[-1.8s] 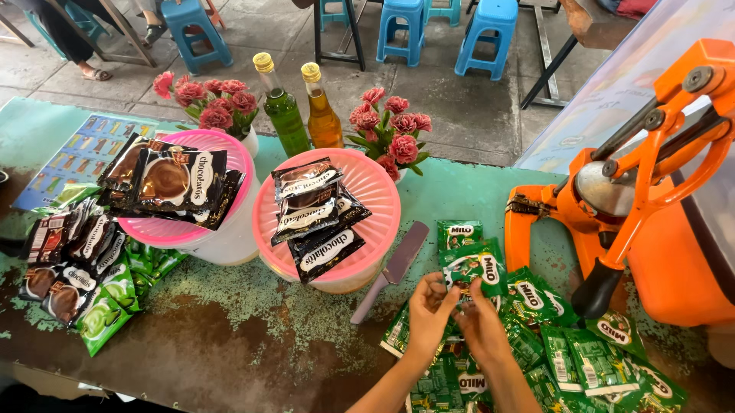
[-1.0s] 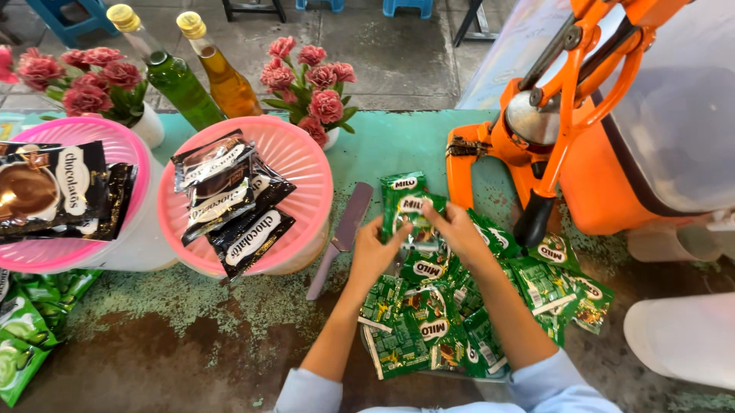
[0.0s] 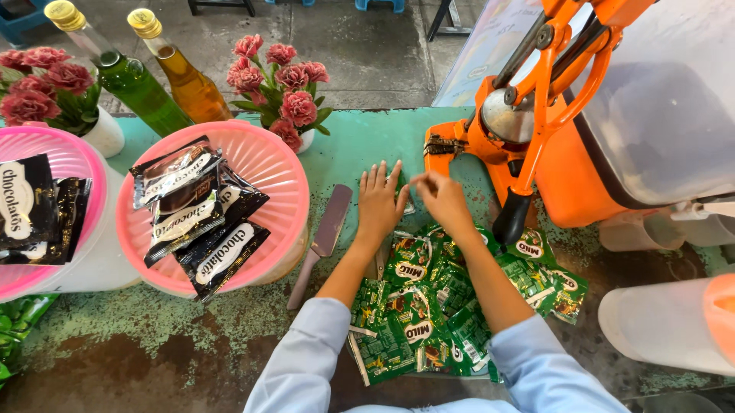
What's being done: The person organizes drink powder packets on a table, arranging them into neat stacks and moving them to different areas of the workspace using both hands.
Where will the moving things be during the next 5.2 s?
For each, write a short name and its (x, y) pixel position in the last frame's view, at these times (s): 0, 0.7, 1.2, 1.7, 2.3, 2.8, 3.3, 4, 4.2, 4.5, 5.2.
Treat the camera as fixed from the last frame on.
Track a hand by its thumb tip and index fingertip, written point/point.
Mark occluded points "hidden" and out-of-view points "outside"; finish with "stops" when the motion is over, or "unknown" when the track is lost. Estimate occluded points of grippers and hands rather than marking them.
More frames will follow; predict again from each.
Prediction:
green Milo packet: hidden (422, 208) (395, 239) (400, 237) (395, 230) (397, 191) (393, 197) (383, 208) stops
green Milo packet: hidden hidden hidden hidden hidden hidden hidden (430, 230) (416, 228) (403, 235) (412, 249)
left hand: (405, 186)/(397, 161) (382, 221)/(385, 205) (402, 249)/(392, 240) (414, 249)/(409, 241) (407, 247)/(400, 236) (384, 181)/(371, 160) (408, 182)/(401, 161) (434, 244)/(428, 227) (403, 245)/(399, 228) (395, 260)/(393, 249) (405, 276)/(402, 262)
right hand: (419, 185)/(416, 182) (455, 203)/(451, 207) (412, 248)/(417, 250) (424, 214)/(418, 231) (427, 208)/(413, 211) (401, 173)/(405, 172) (445, 216)/(454, 197) (437, 223)/(433, 189) (428, 232)/(441, 185) (420, 248)/(415, 228) (422, 267)/(420, 255)

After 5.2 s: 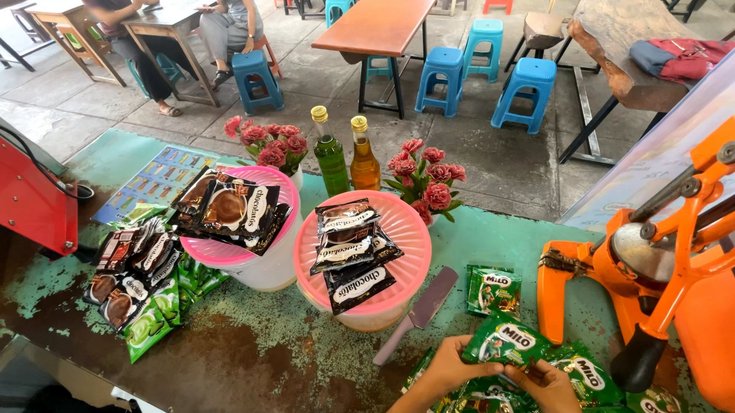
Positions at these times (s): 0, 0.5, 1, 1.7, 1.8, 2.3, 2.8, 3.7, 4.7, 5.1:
left hand: (496, 368)/(495, 354) (499, 370)/(495, 357) (496, 369)/(493, 358) (501, 365)/(502, 357) (499, 365)/(501, 356) (498, 364)/(497, 358) (498, 360)/(495, 355) (501, 375)/(494, 362) (505, 352)/(499, 349) (506, 348)/(503, 347)
right hand: (512, 372)/(512, 358) (506, 376)/(509, 366) (509, 372)/(511, 357) (515, 373)/(516, 357) (515, 374)/(515, 360) (512, 371)/(514, 356) (514, 369)/(512, 355) (518, 378)/(516, 360) (514, 361)/(507, 350) (519, 353)/(515, 348)

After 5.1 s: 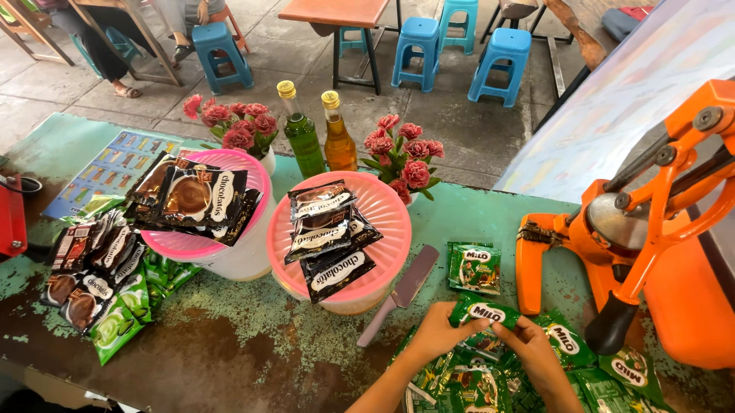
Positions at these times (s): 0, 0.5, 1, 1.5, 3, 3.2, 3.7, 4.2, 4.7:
green Milo packet: (483, 320) (484, 312) (482, 260) (477, 261) (480, 280) (480, 281) (477, 275) (476, 262) (477, 264)
left hand: (485, 324)/(482, 322) (479, 299)/(478, 306) (473, 251)/(458, 235) (465, 250)/(447, 236) (478, 293)/(464, 253) (478, 294)/(469, 257) (478, 293)/(456, 260) (480, 280)/(442, 248) (519, 376)/(531, 321)
right hand: (498, 326)/(494, 322) (504, 300)/(494, 301) (497, 245)/(507, 244) (482, 246)/(504, 253) (479, 293)/(487, 270) (485, 293)/(490, 271) (490, 270)/(484, 269) (481, 256)/(508, 241) (481, 262)/(520, 239)

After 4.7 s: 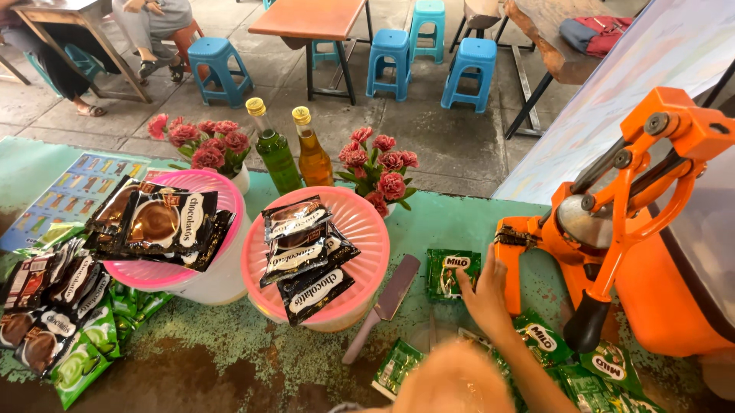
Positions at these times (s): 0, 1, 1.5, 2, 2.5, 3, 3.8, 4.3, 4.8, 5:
green Milo packet: (399, 368) (399, 368) (452, 315) (454, 297) (468, 280) (460, 285) (458, 272) hidden hidden hidden
left hand: (497, 391)/(505, 334) outside/(476, 380) (431, 323)/(413, 295) (447, 296)/(446, 289) (432, 290)/(436, 271) (453, 305)/(452, 295) (450, 267)/(425, 259) (449, 300)/(441, 269) (451, 302)/(440, 261) (451, 307)/(440, 262)
right hand: (460, 273)/(495, 248) (406, 399)/(411, 341) (459, 328)/(464, 320) (469, 299)/(465, 291) (497, 311)/(479, 303) (469, 308)/(467, 295) (465, 267)/(478, 272) (454, 303)/(472, 272) (457, 303)/(471, 272) (456, 302)/(465, 275)

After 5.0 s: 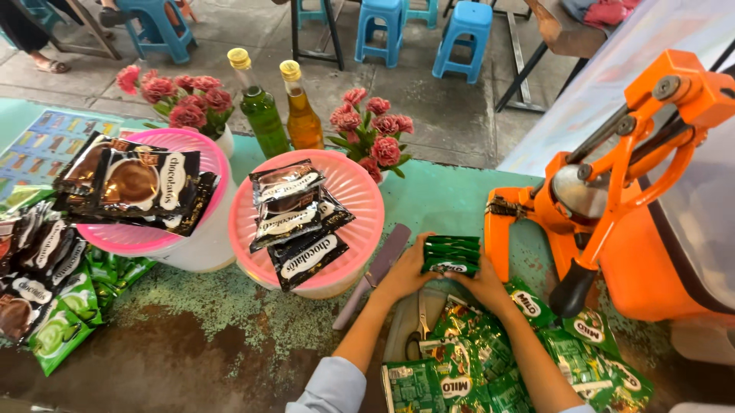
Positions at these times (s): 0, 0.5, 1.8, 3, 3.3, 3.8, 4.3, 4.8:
right hand: (447, 275)/(457, 248) (447, 274)/(455, 253) (446, 278)/(449, 260) (445, 276)/(452, 254) (445, 278)/(455, 254) (449, 276)/(463, 243) stops

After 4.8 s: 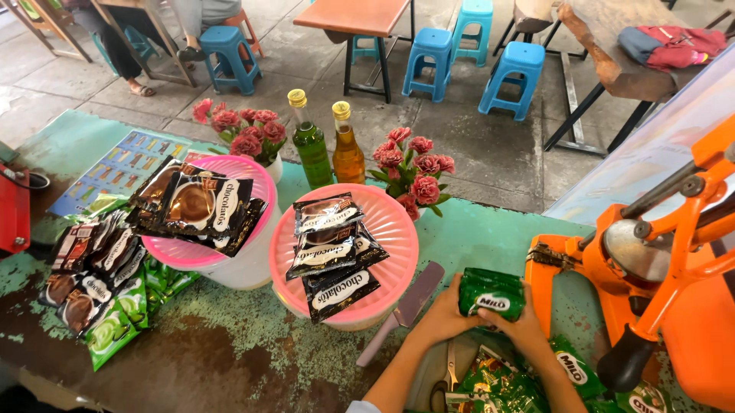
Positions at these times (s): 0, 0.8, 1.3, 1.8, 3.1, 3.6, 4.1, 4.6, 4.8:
stack of green Milo packets: (491, 295) (490, 264) (488, 249) stops
green Milo packet: hidden hidden hidden hidden (488, 357) (482, 354) (473, 313) (470, 299) (475, 310)
left hand: (487, 319)/(474, 279) (493, 268)/(456, 247) (494, 252)/(458, 235) (493, 248)/(460, 234) (489, 369)/(480, 344) (480, 344)/(474, 332) (461, 299)/(454, 287) (478, 314)/(469, 285) (478, 335)/(470, 298)
right hand: (484, 311)/(505, 283) (500, 255)/(497, 267) (496, 239)/(510, 253) (495, 237)/(510, 248) (498, 371)/(504, 352) (495, 339)/(490, 331) (500, 328)/(500, 330) (487, 325)/(486, 300) (487, 342)/(491, 320)

